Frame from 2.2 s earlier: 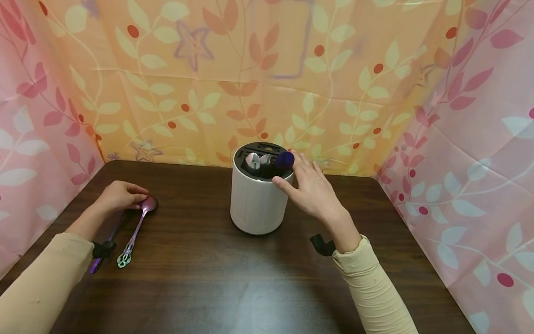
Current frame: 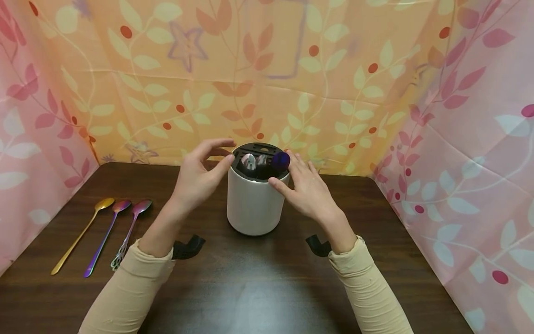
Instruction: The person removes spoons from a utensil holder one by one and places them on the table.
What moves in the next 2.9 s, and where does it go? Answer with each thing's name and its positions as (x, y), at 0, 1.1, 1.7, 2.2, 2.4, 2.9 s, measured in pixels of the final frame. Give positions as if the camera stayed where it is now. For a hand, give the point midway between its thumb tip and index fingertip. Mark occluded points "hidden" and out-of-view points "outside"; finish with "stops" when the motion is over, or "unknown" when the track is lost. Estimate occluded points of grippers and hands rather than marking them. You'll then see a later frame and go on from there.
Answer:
dark purple spoon: (280, 161) (282, 160) (276, 159) (262, 147) (256, 141) (240, 140)
left hand: (232, 150) (277, 155) (271, 153) (254, 139) (246, 133) (214, 115)

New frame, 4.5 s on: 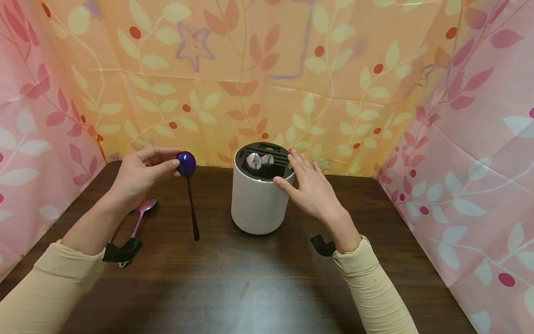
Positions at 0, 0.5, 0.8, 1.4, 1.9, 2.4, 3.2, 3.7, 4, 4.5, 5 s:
dark purple spoon: (190, 196) hidden (182, 215) (178, 222) (174, 228) (172, 229) (161, 249) stops
left hand: (179, 158) (180, 171) (180, 179) (175, 186) (175, 193) (169, 195) (166, 198) (176, 180) (185, 163) (222, 145) (253, 152)

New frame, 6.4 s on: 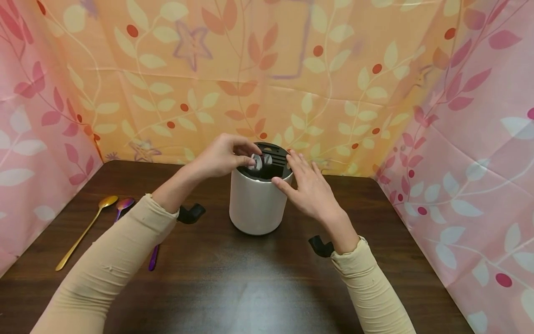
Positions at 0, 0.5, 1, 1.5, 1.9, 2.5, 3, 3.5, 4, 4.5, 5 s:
silver spoon with patterned handle: (255, 162) (254, 156) (244, 139) (227, 138) (207, 135) (191, 165) (196, 200) (187, 223) (177, 227) (179, 230) (178, 232)
left hand: (256, 159) (255, 144) (240, 119) (205, 98) (163, 89) (153, 122) (179, 156) (191, 176) (187, 182) (188, 189) (187, 193)

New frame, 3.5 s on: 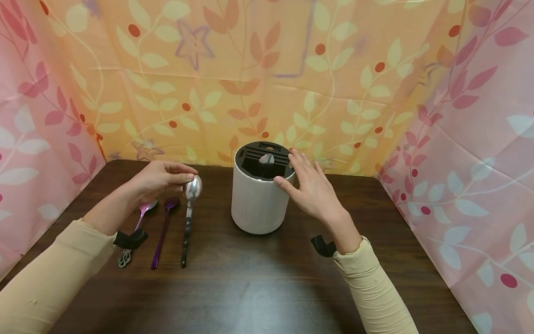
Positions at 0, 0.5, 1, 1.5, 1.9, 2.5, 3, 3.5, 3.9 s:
silver spoon with patterned handle: (189, 223) (179, 227) (181, 230) (180, 232) stops
left hand: (193, 175) (189, 181) (190, 189) (189, 193) (188, 194) (187, 197) (190, 189) (206, 160) (235, 150)

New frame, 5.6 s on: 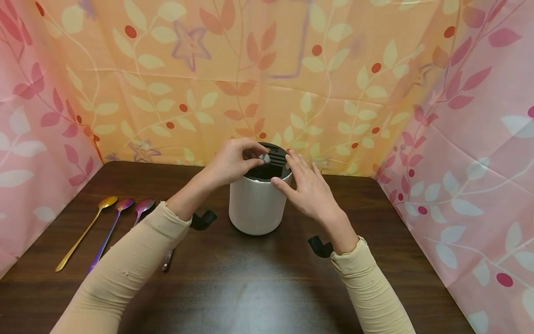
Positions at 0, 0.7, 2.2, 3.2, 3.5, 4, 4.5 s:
pink-handled spoon: (264, 160) (262, 153) (212, 136) (204, 208) (204, 222) (201, 230) (200, 228)
left hand: (264, 158) (259, 147) (173, 105) (199, 171) (206, 187) (207, 197) (205, 199)

